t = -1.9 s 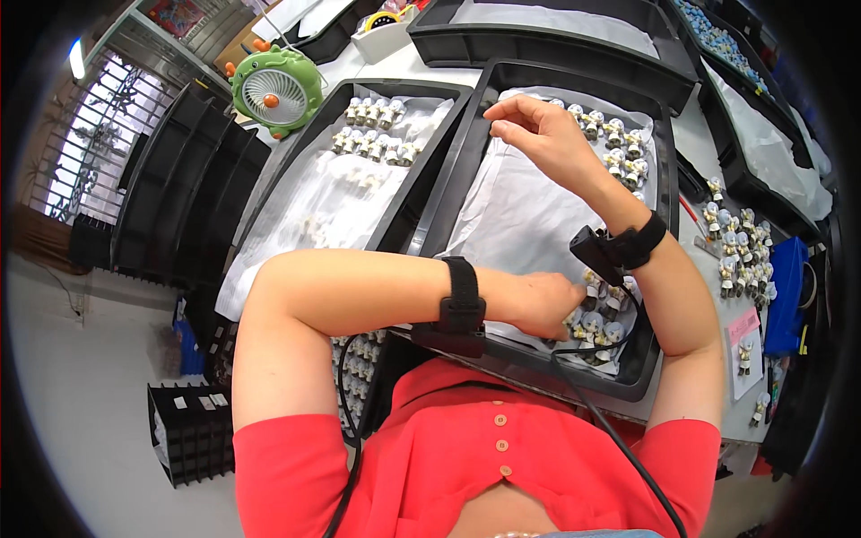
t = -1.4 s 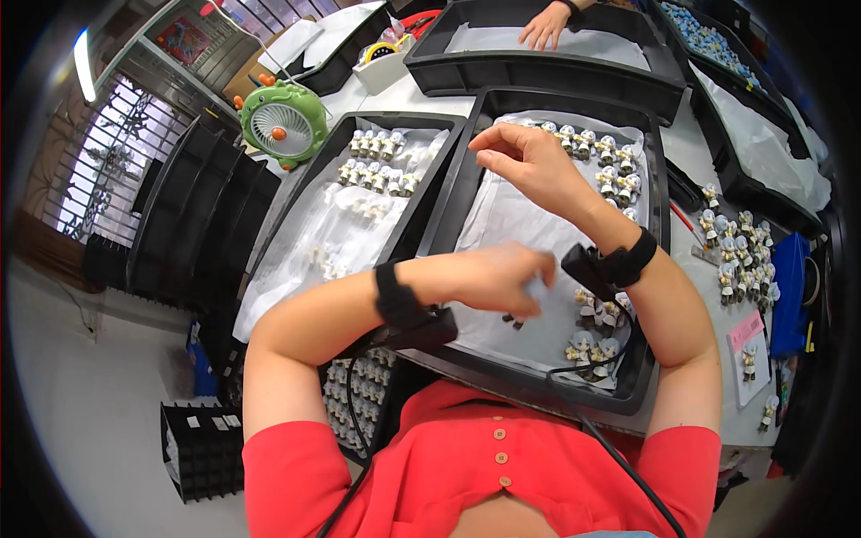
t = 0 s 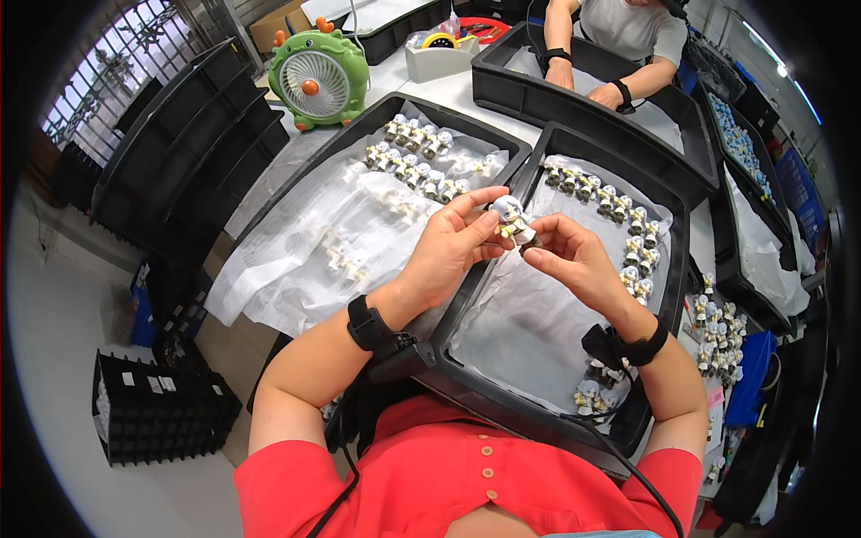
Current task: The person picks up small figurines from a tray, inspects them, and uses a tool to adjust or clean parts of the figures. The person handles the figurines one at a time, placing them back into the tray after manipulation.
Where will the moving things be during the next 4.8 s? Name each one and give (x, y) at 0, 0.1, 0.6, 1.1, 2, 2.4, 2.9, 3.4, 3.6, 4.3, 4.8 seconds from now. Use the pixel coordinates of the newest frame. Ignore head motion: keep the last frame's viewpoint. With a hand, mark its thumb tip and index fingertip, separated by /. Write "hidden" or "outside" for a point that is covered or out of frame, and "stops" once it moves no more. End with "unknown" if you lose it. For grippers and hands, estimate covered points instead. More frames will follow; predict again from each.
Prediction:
white figurine with pale blue hair: (514, 223) (513, 223) (515, 225) (515, 227) (517, 226) (514, 230) (512, 235) (511, 240) (508, 243) (507, 245) (509, 238)
left hand: (495, 214)/(505, 192) (495, 213)/(505, 192) (499, 216)/(505, 193) (508, 225)/(508, 195) (512, 231)/(512, 194) (512, 236)/(515, 198) (513, 235)/(516, 205) (518, 243)/(520, 209) (521, 248)/(522, 210) (525, 254)/(521, 211) (520, 252)/(511, 188)

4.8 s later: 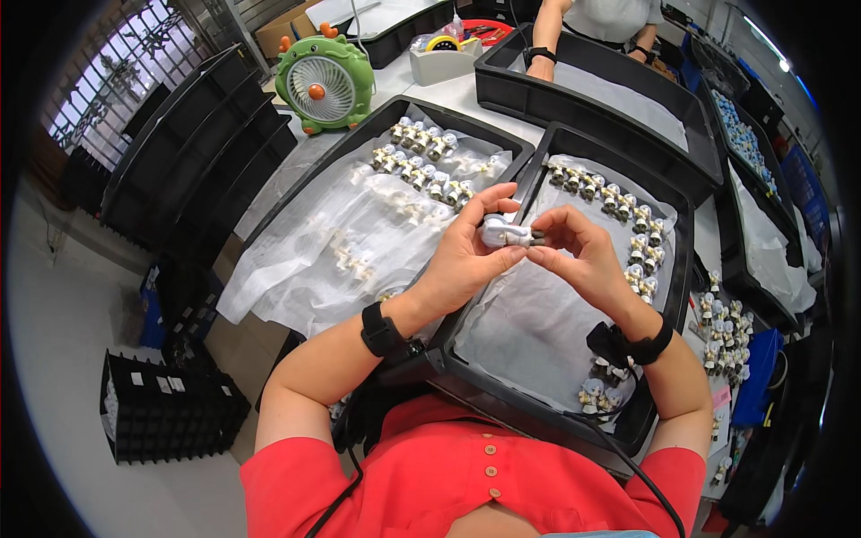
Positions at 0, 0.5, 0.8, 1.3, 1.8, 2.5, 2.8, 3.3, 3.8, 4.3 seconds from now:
white figurine with pale blue hair: (509, 234) (513, 227) (516, 224) (501, 225) (453, 137) (465, 145) (468, 143) (460, 149) stops
left hand: (522, 250)/(512, 187) (515, 242)/(511, 189) (517, 239)/(512, 189) (507, 230)/(499, 196) (466, 148)/(450, 131) (463, 154)/(454, 137) (462, 154)/(456, 134) (444, 140)/(436, 117) (560, 368)/(588, 356) (583, 401)/(588, 380)
right hand: (531, 254)/(538, 230) (536, 247)/(541, 227) (539, 237)/(540, 214) (533, 246)/(528, 227) (536, 236)/(532, 225) (552, 221)/(546, 214) (553, 216)/(547, 209) (563, 197)/(555, 189) (596, 156)/(591, 146) (593, 167)/(586, 159)

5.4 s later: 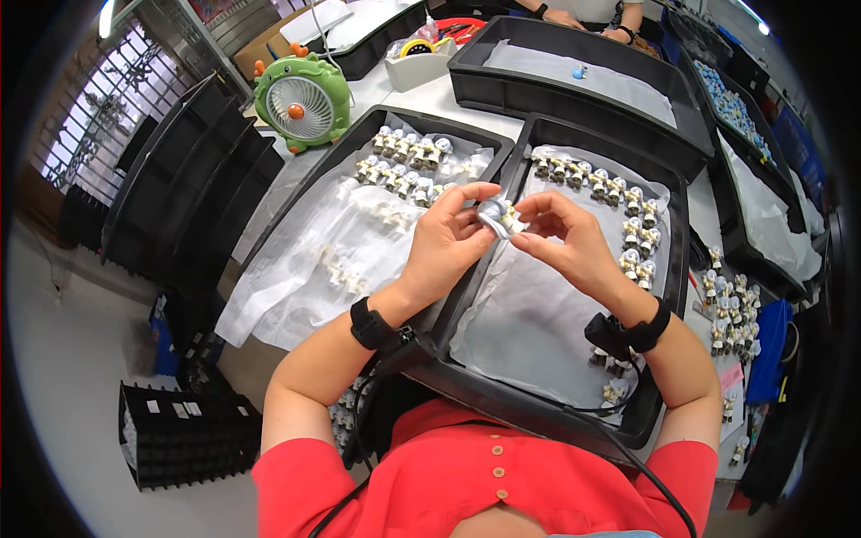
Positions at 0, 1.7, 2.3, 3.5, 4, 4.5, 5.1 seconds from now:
left hand: (497, 228)/(492, 188) (495, 227)/(486, 190) (497, 228)/(492, 187) (487, 216)/(493, 193) (489, 217)/(495, 194) (472, 205)/(493, 193) (474, 205)/(495, 196)
right hand: (517, 241)/(521, 213) (529, 232)/(518, 208) (533, 225)/(518, 198) (528, 230)/(512, 206) (525, 233)/(513, 208) (525, 234)/(518, 195) (529, 229)/(514, 199)

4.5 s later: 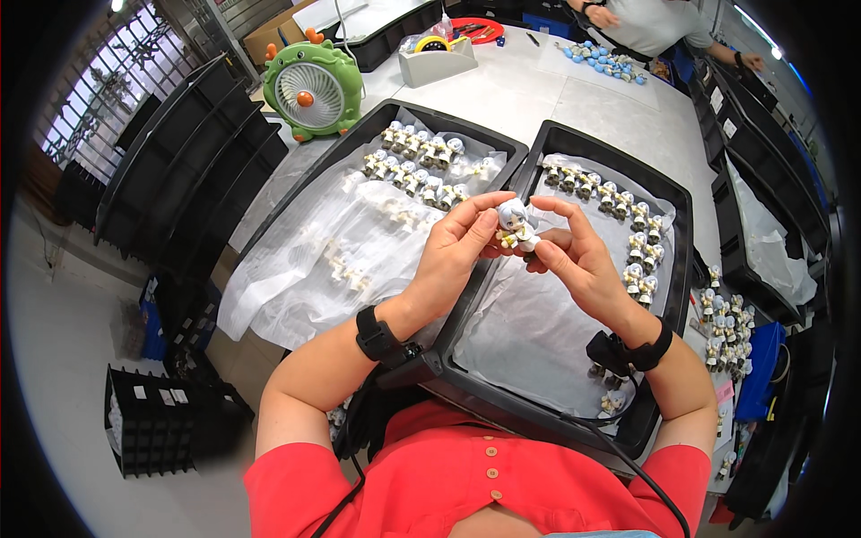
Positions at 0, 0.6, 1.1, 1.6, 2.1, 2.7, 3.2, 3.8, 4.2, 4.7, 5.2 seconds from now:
white figurine with pale blue hair: (518, 229) (519, 229) (519, 226) (519, 228) (441, 148) (476, 156) (466, 158) stops
white figurine with pale blue hair: (596, 371) (596, 371) (596, 371) (596, 371) (596, 371) (596, 371) (596, 371) (611, 358) (562, 340) (516, 230) (508, 233)
left hand: (490, 210)/(510, 199) (492, 210)/(512, 203) (492, 210)/(509, 203) (498, 216)/(508, 201) (435, 139)/(418, 122) (470, 162)/(465, 151) (472, 157)/(464, 137) (608, 369)/(614, 337) (570, 348)/(567, 323) (511, 238)/(515, 195) (503, 242)/(509, 196)
right hand: (541, 244)/(536, 203) (546, 239)/(531, 207) (542, 240)/(533, 209) (529, 256)/(532, 215) (534, 252)/(533, 207) (581, 201)/(577, 174) (586, 185)/(577, 172) (598, 169)/(590, 158) (593, 167)/(585, 160) (534, 241)/(530, 208) (521, 262)/(521, 214)

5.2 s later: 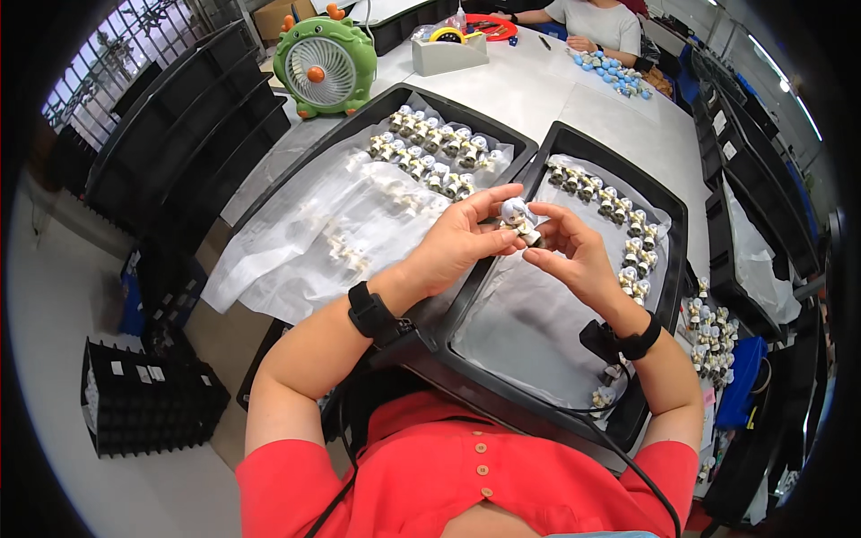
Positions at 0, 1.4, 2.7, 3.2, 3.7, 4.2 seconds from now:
white figurine with pale blue hair: (521, 223) (528, 229) (523, 230) (507, 225) (527, 240) (500, 240)
thin black hand tool: hidden hidden hidden (679, 380) (664, 383) (637, 279)
left hand: (514, 232)/(521, 189) (521, 246)/(525, 197) (503, 251)/(507, 203) (476, 234)/(490, 192) (506, 226)/(516, 207) (495, 199)/(521, 200)
right hand: (527, 254)/(530, 208) (548, 235)/(534, 229) (512, 256)/(506, 235) (716, 229)/(710, 214) (659, 363)/(668, 358) (643, 218)/(611, 209)

